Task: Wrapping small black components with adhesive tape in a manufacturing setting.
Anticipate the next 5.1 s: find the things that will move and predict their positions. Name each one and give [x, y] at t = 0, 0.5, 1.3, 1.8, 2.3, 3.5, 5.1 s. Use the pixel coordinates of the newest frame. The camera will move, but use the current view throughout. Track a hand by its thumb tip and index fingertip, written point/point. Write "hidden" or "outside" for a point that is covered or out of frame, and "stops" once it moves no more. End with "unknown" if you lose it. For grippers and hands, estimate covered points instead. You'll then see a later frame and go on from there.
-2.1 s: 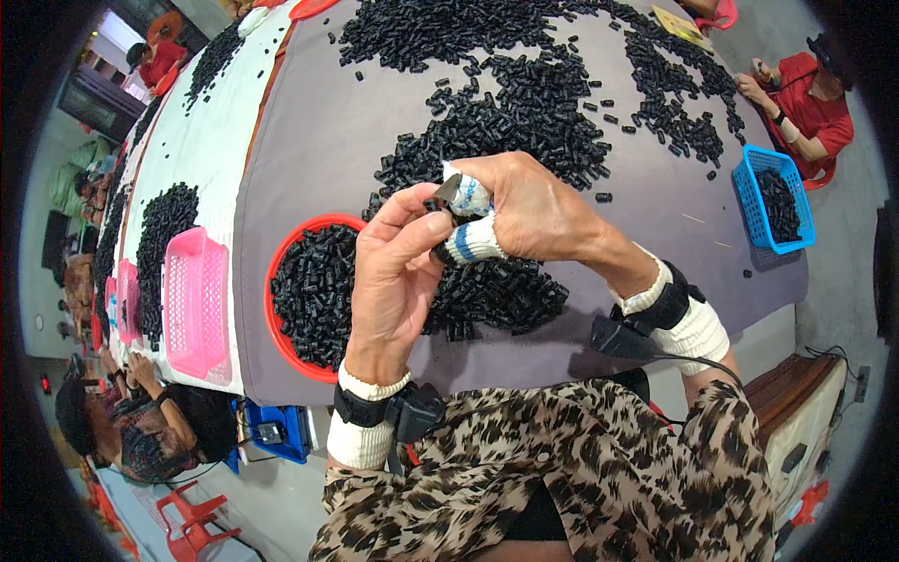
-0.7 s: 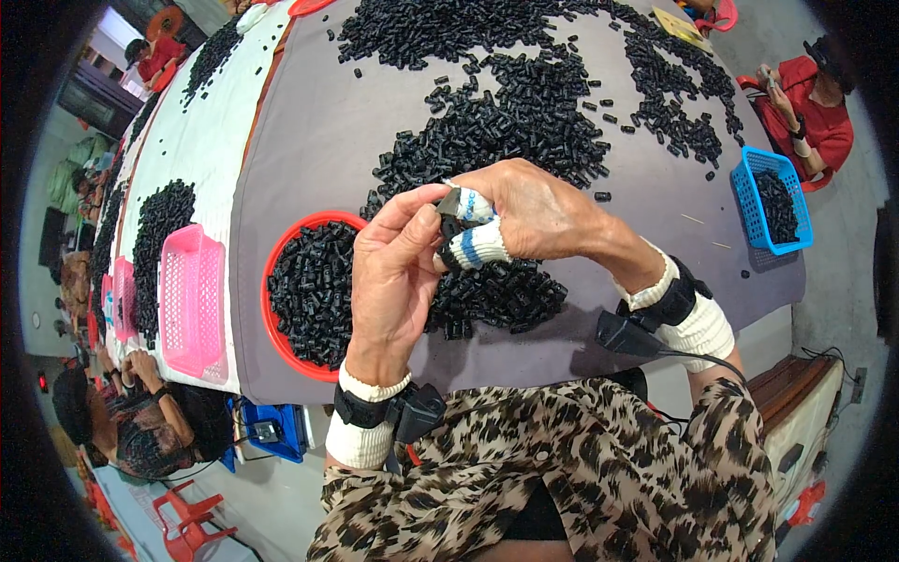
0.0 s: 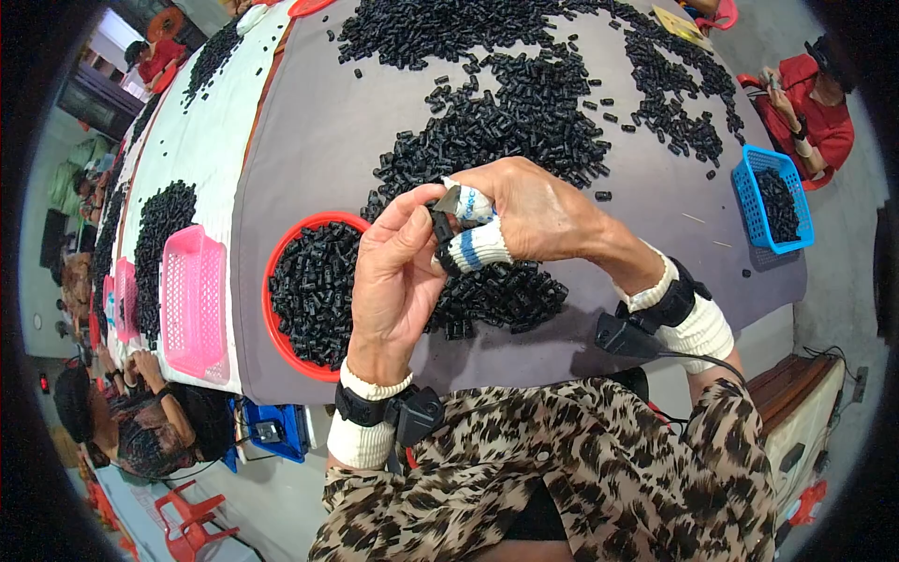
small metal blade with cloth-wrapped handle: [449, 200] [443, 217] [530, 147] [545, 162] [540, 168] [537, 179] [440, 182]
left hand: [412, 210]/[434, 186] [413, 216]/[431, 193] [279, 460]/[356, 446] unknown
right hand: [455, 257]/[462, 229] [447, 257]/[466, 235] [507, 176]/[537, 187] [523, 189]/[553, 198] [519, 197]/[546, 203] [515, 206]/[542, 214] [434, 243]/[454, 208]

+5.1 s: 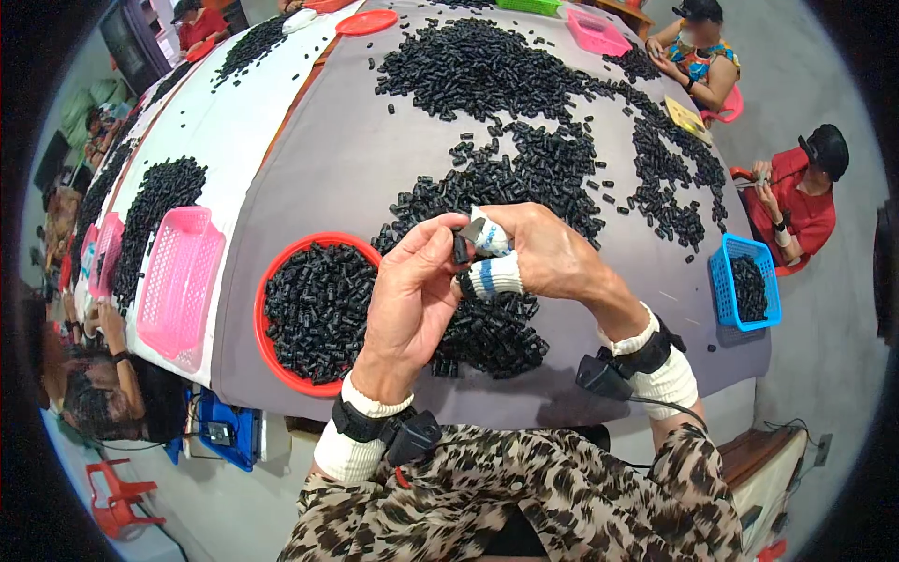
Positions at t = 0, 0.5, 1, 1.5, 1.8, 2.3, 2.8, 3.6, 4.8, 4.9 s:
small metal blade with cloth-wrapped handle: [475, 230] [485, 223] [510, 222] [508, 228] [503, 231] [486, 236] stops
small black plastic component: [459, 247] [460, 243] [472, 235] [473, 241] [472, 245] [478, 254] [482, 260] [482, 258] [471, 249] [473, 251]
left hand: [435, 229]/[457, 218] [433, 227]/[449, 218] [446, 226]/[464, 205] [450, 229]/[468, 209] [449, 230]/[467, 213] [457, 235]/[476, 223] [466, 235]/[482, 225] [465, 234]/[479, 222] [463, 249]/[472, 231] [471, 251]/[475, 229]
right hand: [462, 280]/[479, 255] [469, 269]/[483, 251] [478, 259]/[494, 241] [478, 263]/[494, 252] [477, 274]/[493, 258] [474, 286]/[491, 261] [478, 287]/[482, 265] [477, 292]/[488, 260] [473, 288]/[492, 266] [474, 289]/[494, 268]

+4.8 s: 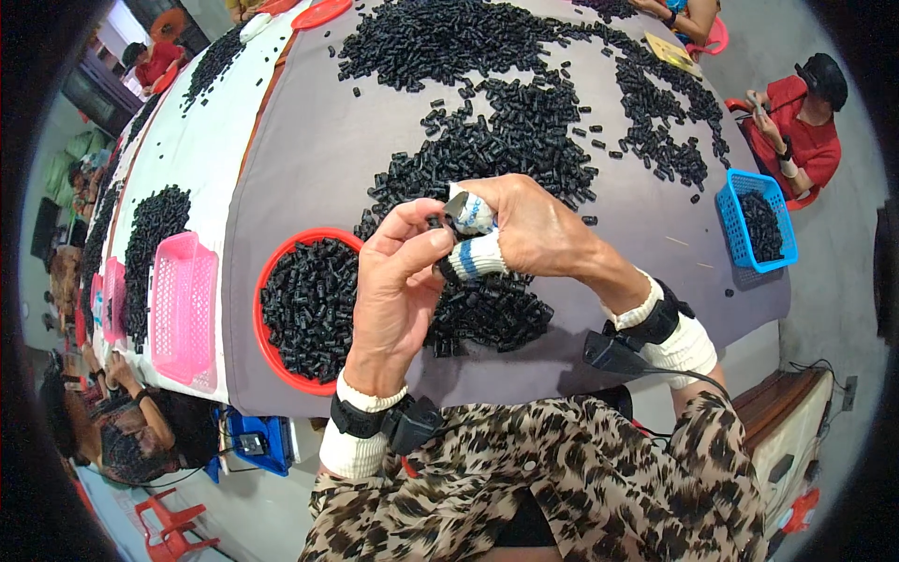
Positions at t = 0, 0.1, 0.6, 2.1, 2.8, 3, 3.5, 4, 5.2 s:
small metal blade with cloth-wrapped handle: [458, 205] [460, 206] [455, 213] [512, 184] [507, 201] [483, 197] [473, 172] [468, 178] [445, 214]
small black plastic component: hidden hidden hidden hidden [455, 245] [453, 229] [432, 207] [423, 206] [440, 235]
left hand: [429, 227]/[437, 204] [439, 226]/[442, 201] [421, 222]/[437, 202] [368, 261]/[367, 252] [449, 243]/[453, 240] [434, 225]/[444, 220] [409, 195]/[422, 192] [397, 206]/[407, 178] [415, 218]/[429, 194]
right hand: [445, 267]/[466, 239] [447, 267]/[469, 240] [449, 268]/[458, 242] [493, 216]/[514, 221] [492, 234]/[513, 234] [471, 233]/[467, 211] [452, 214]/[450, 189] [436, 226]/[440, 190] [438, 267]/[453, 234]

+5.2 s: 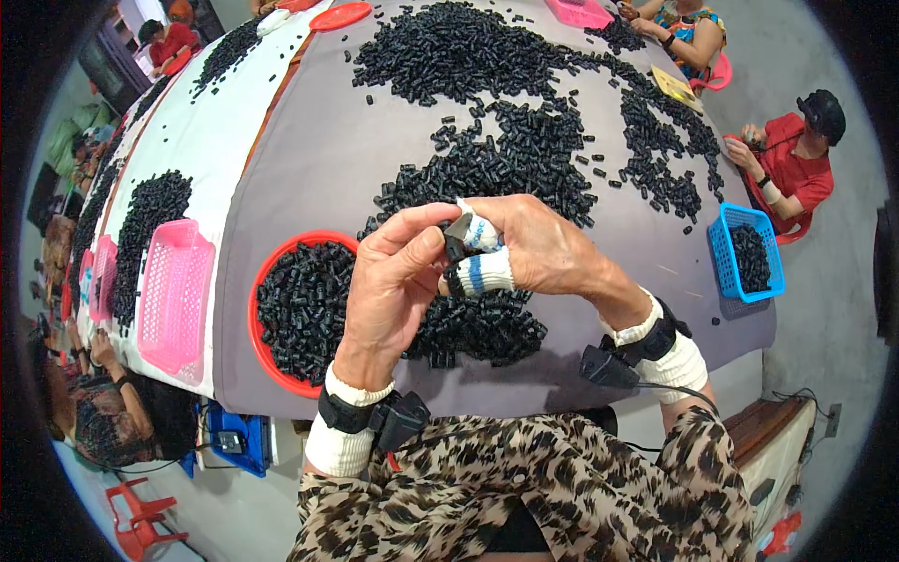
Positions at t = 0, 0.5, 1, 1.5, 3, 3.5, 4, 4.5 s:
small metal blade with cloth-wrapped handle: [459, 228] [463, 232] [469, 225] [465, 233] [468, 244] [472, 229] [476, 223] [473, 221]
left hand: [433, 229]/[447, 207] [442, 234]/[453, 215] [438, 231]/[453, 211] [440, 235]/[455, 216] [450, 240]/[463, 223] [460, 237]/[464, 217] [449, 238]/[461, 215] [443, 249]/[451, 218]
right hand: [451, 278]/[465, 247] [456, 277]/[461, 252] [457, 280]/[467, 255] [459, 288]/[458, 255] [461, 290]/[470, 266] [459, 278]/[475, 255] stops

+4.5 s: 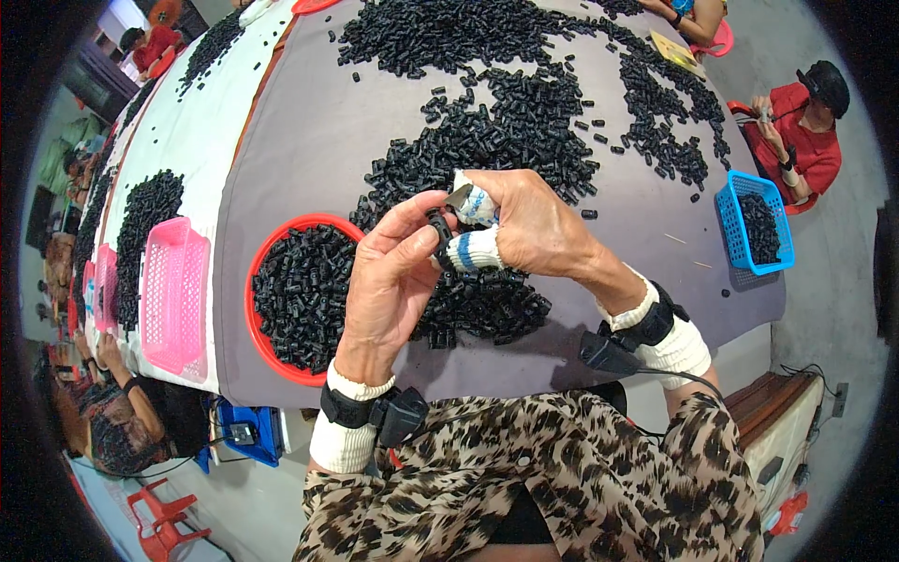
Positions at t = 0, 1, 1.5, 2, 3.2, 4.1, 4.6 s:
small metal blade with cloth-wrapped handle: [461, 195] [481, 194] [501, 205] [471, 192] [451, 195] [450, 211] [455, 208]
small black plastic component: hidden hidden hidden [422, 223] [431, 221] [442, 233] [446, 230]
left hand: [429, 228]/[437, 193] [420, 289]/[414, 273] [457, 280]/[454, 270] [399, 210]/[418, 193] [397, 201]/[426, 186] [420, 202]/[440, 195] [423, 197]/[443, 189]
right hand: [448, 253]/[466, 227] [467, 233]/[497, 228] [489, 239]/[513, 237] [449, 236]/[434, 197] [435, 261]/[456, 226] [441, 266]/[457, 229] [445, 262]/[455, 231]

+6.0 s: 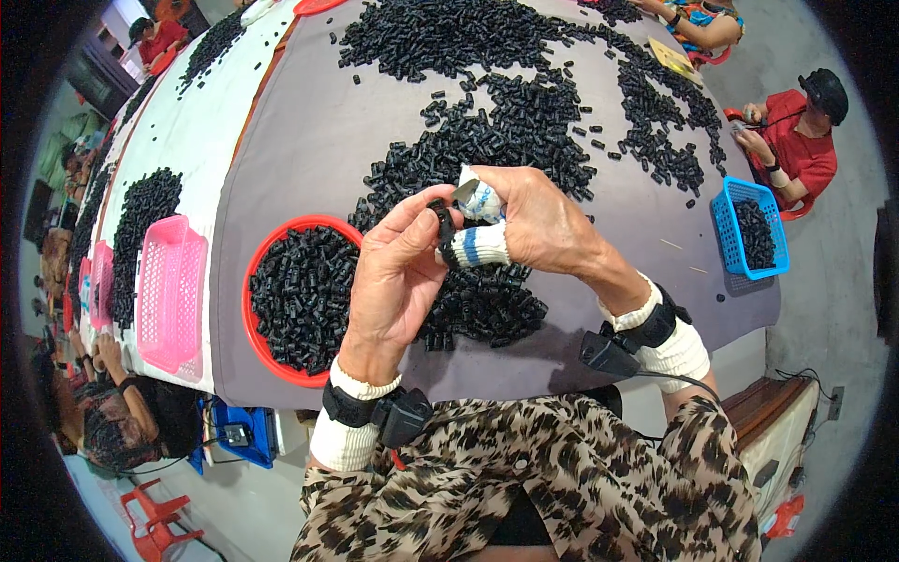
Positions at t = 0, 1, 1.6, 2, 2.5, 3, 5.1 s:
small metal blade with cloth-wrapped handle: [466, 191] [470, 193] [464, 192] [471, 190] [490, 198] [474, 189] [459, 170]
small black plastic component: [444, 221] [448, 219] [311, 258] hidden hidden hidden hidden
left hand: [422, 211]/[441, 184] [443, 221]/[453, 189] [295, 253]/[302, 231] [266, 282]/[262, 268] [446, 268]/[443, 252] [417, 214]/[425, 198] [400, 207]/[417, 168]
right hand: [449, 249]/[466, 222] [461, 244]/[472, 219] [455, 239]/[478, 224] [457, 231]/[485, 224] [480, 233]/[503, 231] [457, 236]/[469, 226] [437, 231]/[457, 203]

